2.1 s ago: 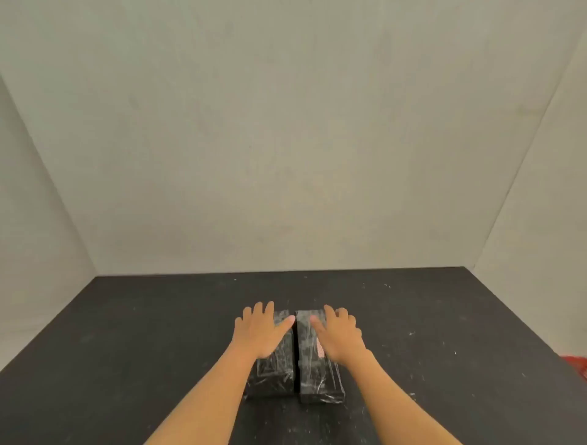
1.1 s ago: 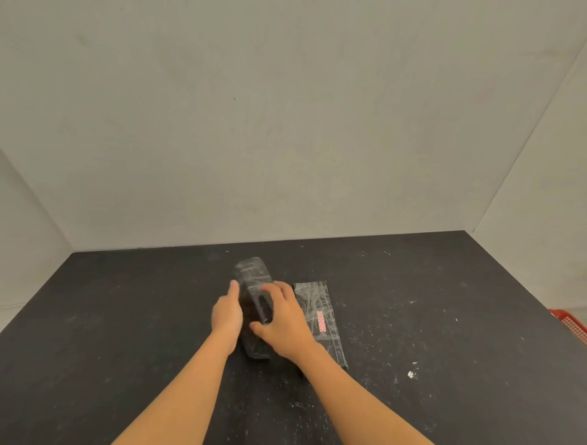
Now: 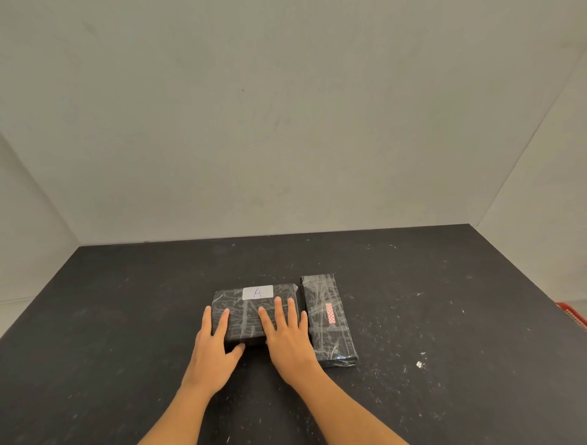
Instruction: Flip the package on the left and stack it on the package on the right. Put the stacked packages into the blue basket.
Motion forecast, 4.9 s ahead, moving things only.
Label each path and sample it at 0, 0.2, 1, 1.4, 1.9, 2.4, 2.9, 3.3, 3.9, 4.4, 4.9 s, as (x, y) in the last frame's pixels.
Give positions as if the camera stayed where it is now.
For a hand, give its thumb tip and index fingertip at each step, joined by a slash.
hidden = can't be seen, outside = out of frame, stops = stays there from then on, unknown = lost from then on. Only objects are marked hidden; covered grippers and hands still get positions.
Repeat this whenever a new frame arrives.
wide black wrapped package labeled A: (256, 314) (272, 289) (480, 276) (545, 270) outside (556, 295) (461, 344) (452, 344) (470, 336) stops
left hand: (245, 341)/(221, 305) (248, 328)/(214, 290) (436, 304)/(412, 271) (505, 302)/(473, 273) outside/(569, 273) (550, 309)/(523, 295) (459, 346)/(441, 337) (452, 349)/(436, 340) (531, 316)/(504, 305) (573, 264)/(542, 250) (541, 307)/(506, 285)
right hand: (274, 337)/(264, 301) (292, 317)/(283, 280) (498, 312)/(494, 279) (559, 296)/(557, 268) outside (573, 311)/(561, 291) (474, 354)/(462, 340) (469, 357)/(454, 340) (538, 316)/(530, 299) (576, 272)/(565, 252) (547, 298)/(541, 274)

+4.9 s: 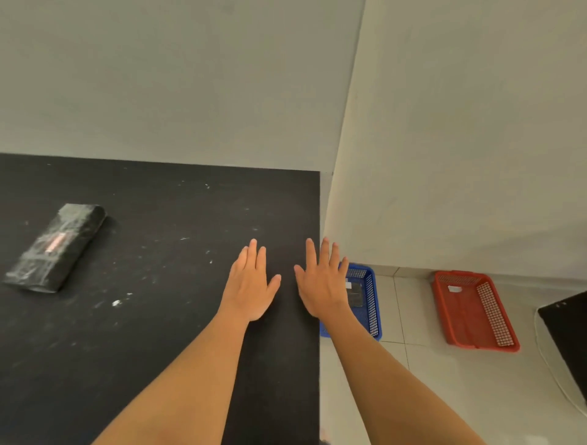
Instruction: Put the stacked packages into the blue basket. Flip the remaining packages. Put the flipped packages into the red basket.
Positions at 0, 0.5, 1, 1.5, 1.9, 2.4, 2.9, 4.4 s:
narrow black wrapped package labeled B: (57, 247) (57, 247) (57, 247) (40, 230) (38, 235) (59, 234) (75, 232) (486, 253)
left hand: (278, 271)/(261, 242) (161, 252)/(145, 227) (36, 238)/(34, 216) outside (0, 225)/outside (3, 232)/(4, 214) (23, 236)/(23, 218) (470, 257)/(435, 235)
right hand: (297, 263)/(311, 236) (190, 249)/(203, 222) (55, 246)/(88, 233) (39, 222)/(64, 209) (32, 256)/(15, 226) (70, 252)/(86, 222) (94, 247)/(102, 220) (525, 290)/(520, 255)

